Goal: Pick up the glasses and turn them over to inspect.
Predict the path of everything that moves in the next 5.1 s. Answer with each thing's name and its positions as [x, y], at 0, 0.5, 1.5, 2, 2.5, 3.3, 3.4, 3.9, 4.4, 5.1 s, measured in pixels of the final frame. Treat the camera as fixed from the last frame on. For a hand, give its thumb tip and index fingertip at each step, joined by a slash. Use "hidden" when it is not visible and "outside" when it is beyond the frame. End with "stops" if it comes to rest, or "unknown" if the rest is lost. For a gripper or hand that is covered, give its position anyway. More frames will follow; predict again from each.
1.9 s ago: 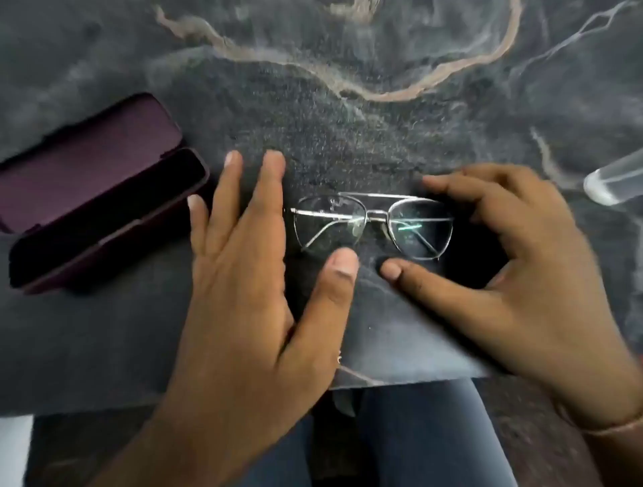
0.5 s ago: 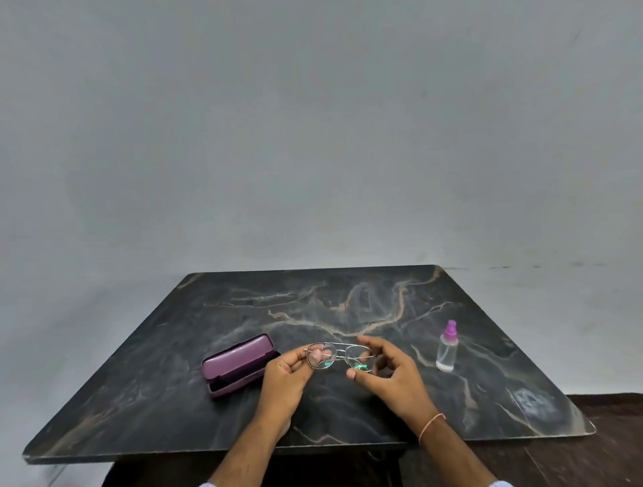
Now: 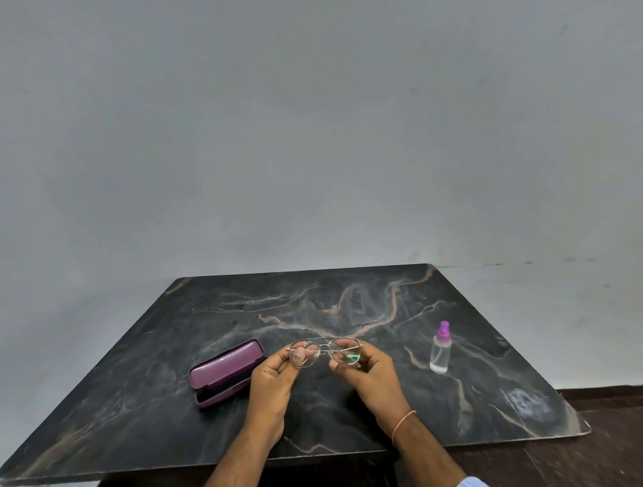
metal-framed glasses: [325, 351] [328, 353] [315, 345] [313, 345] [315, 345] [327, 339] [329, 340] [337, 343] [326, 352] [321, 348]
left hand: [303, 350]/[307, 341] [307, 352]/[312, 344] [290, 349]/[294, 341] [290, 349]/[293, 338] [291, 349]/[295, 336] [283, 344]/[295, 328] [279, 352]/[296, 329] [307, 367]/[308, 333] [315, 379]/[307, 341] [310, 375]/[302, 339]
right hand: [331, 368]/[335, 348] [322, 354]/[319, 349] [349, 350]/[352, 328] [326, 359]/[343, 323] [326, 361]/[344, 326] [336, 356]/[354, 325] [337, 355]/[357, 325] [344, 357]/[366, 325] [336, 366]/[353, 328] [417, 356]/[442, 326]

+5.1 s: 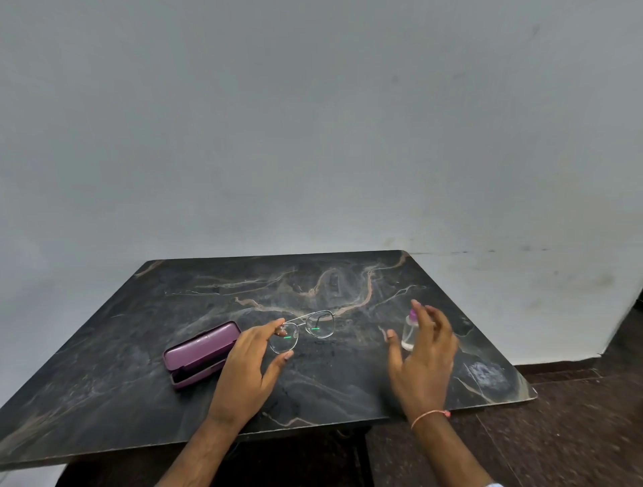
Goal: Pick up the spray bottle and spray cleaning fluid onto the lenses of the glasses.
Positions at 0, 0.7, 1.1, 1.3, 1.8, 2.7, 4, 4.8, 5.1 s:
clear spray bottle with purple nozzle: [410, 330] [388, 335] [360, 366] [357, 358] [335, 334] [333, 342] [343, 348] [335, 341] [335, 346]
right hand: [392, 334]/[416, 306] [385, 335]/[410, 297] [355, 363]/[338, 329] [351, 352]/[340, 319] [322, 347]/[333, 303] [325, 346]/[316, 318] [336, 343]/[333, 330] [328, 341]/[325, 313] [329, 347]/[325, 323]

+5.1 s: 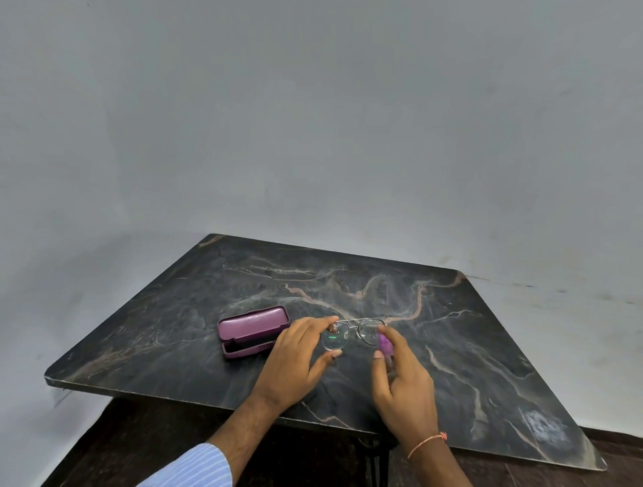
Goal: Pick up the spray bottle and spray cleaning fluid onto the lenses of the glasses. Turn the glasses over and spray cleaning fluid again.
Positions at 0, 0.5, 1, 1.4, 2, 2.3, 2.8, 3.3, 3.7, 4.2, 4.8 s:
metal-framed glasses: [353, 331] [354, 328] [353, 331] [353, 331] [304, 279] [304, 282] [297, 298] [312, 314] [390, 324] [344, 345] [330, 344]
clear spray bottle with purple nozzle: [387, 355] [351, 356] [381, 369] [428, 366] [433, 374] stops
left hand: [340, 350]/[336, 317] [336, 352]/[336, 319] [340, 349]/[335, 317] [341, 349]/[337, 317] [299, 301]/[298, 287] [304, 310]/[310, 294] [317, 323]/[322, 302] [325, 338]/[326, 315] [301, 333]/[297, 321] [316, 333]/[319, 315] [290, 325]/[299, 321]
right hand: [378, 355]/[378, 329] [341, 358]/[341, 323] [375, 371]/[374, 337] [414, 364]/[425, 342] [402, 364]/[436, 336] [348, 351]/[344, 353] [338, 333]/[328, 322] [357, 317]/[346, 322] [379, 332]/[385, 355] [378, 345]/[374, 353] [377, 348]/[376, 335]

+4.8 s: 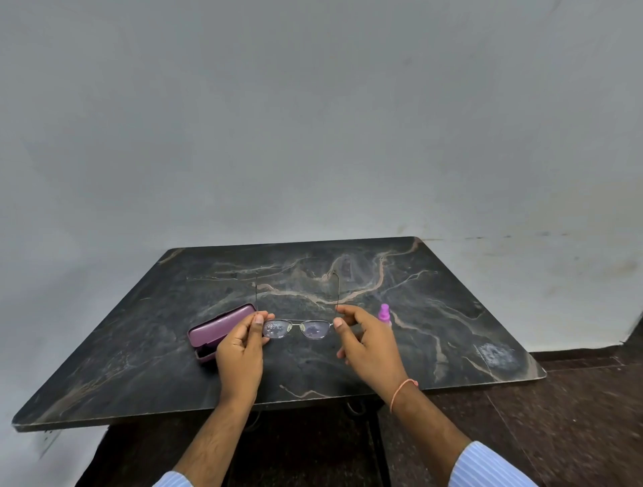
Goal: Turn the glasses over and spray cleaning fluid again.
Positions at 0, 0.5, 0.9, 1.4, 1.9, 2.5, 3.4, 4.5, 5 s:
clear spray bottle with purple nozzle: [385, 317] [379, 328] [373, 328] [360, 335] [338, 347] [334, 338] [324, 332] [388, 330] [404, 318]
left hand: [256, 318]/[264, 312] [255, 311]/[266, 307] [256, 310]/[266, 304] [258, 313]/[267, 307] [269, 315]/[275, 309] [266, 314]/[273, 309] [270, 315]/[276, 308] [263, 314]/[270, 308] [260, 314]/[268, 308]
right hand: [338, 320]/[336, 309] [376, 329]/[387, 299] [373, 335]/[376, 300] [363, 336]/[373, 298] [334, 346]/[334, 306] [330, 345]/[322, 317] [322, 337]/[308, 307] [377, 336]/[382, 308] [394, 330]/[415, 298]

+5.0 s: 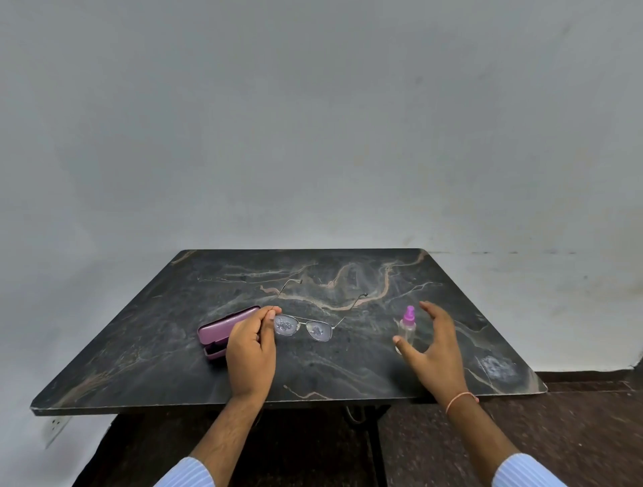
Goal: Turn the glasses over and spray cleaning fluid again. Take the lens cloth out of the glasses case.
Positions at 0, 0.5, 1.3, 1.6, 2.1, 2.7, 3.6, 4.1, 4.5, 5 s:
metal-framed glasses: [302, 325] [313, 330] [333, 320] [334, 324] stops
black lens cloth: [216, 347] [216, 347] [216, 347] [216, 347] [216, 347] [216, 347] [216, 340] [237, 323] [294, 340] [344, 363]
purple glasses case: [222, 332] [222, 332] [222, 332] [222, 332] [222, 332] [228, 332] [210, 329] [224, 336] [238, 336] [238, 336]
left hand: [268, 315]/[276, 310] [280, 313]/[286, 304] [299, 326]/[302, 321] [303, 335]/[306, 328] [272, 327]/[281, 317] [228, 349]/[227, 326] [241, 360]/[228, 321] [237, 351]/[230, 327] [266, 327]/[270, 328] [332, 342]/[338, 338]
right hand: [398, 338]/[419, 307] [365, 321]/[356, 337] [368, 341]/[376, 346] [373, 344]/[378, 356] [373, 335]/[375, 335] [269, 327]/[271, 328] [246, 345]/[254, 339] [266, 318]/[272, 325] [309, 325]/[317, 328] [342, 343]/[343, 327]

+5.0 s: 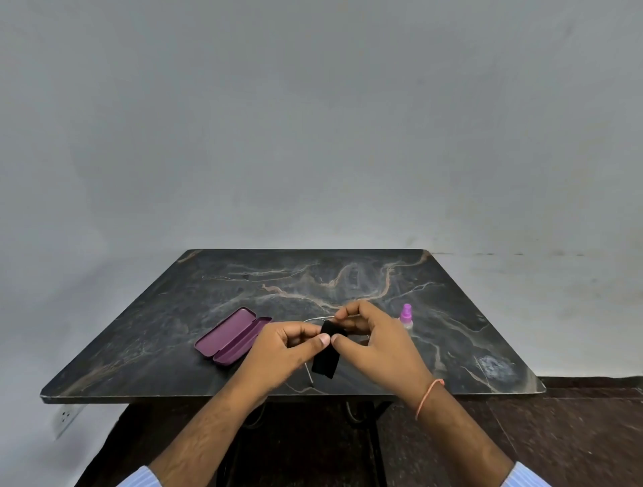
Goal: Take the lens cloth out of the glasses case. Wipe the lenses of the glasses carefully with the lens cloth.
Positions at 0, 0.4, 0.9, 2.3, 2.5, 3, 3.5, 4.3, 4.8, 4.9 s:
metal-framed glasses: [323, 320] [323, 320] [323, 320] [303, 318] [305, 311] [323, 325] [323, 332] [325, 336] stops
black lens cloth: [328, 350] [333, 352] [349, 357] [348, 366] [348, 347] [343, 324] [338, 325] [331, 325] stops
left hand: [326, 337]/[332, 333] [327, 342]/[325, 336] [313, 333]/[312, 338] [279, 299]/[280, 299] [277, 295]/[278, 296] [294, 315]/[294, 316] [321, 363]/[310, 315] [315, 358]/[308, 323] stops
right hand: [336, 338]/[337, 322] [332, 354]/[330, 327] [345, 364]/[346, 346] [346, 373]/[343, 363] [346, 350]/[342, 344] [343, 327]/[341, 329] [346, 326]/[340, 329] stops

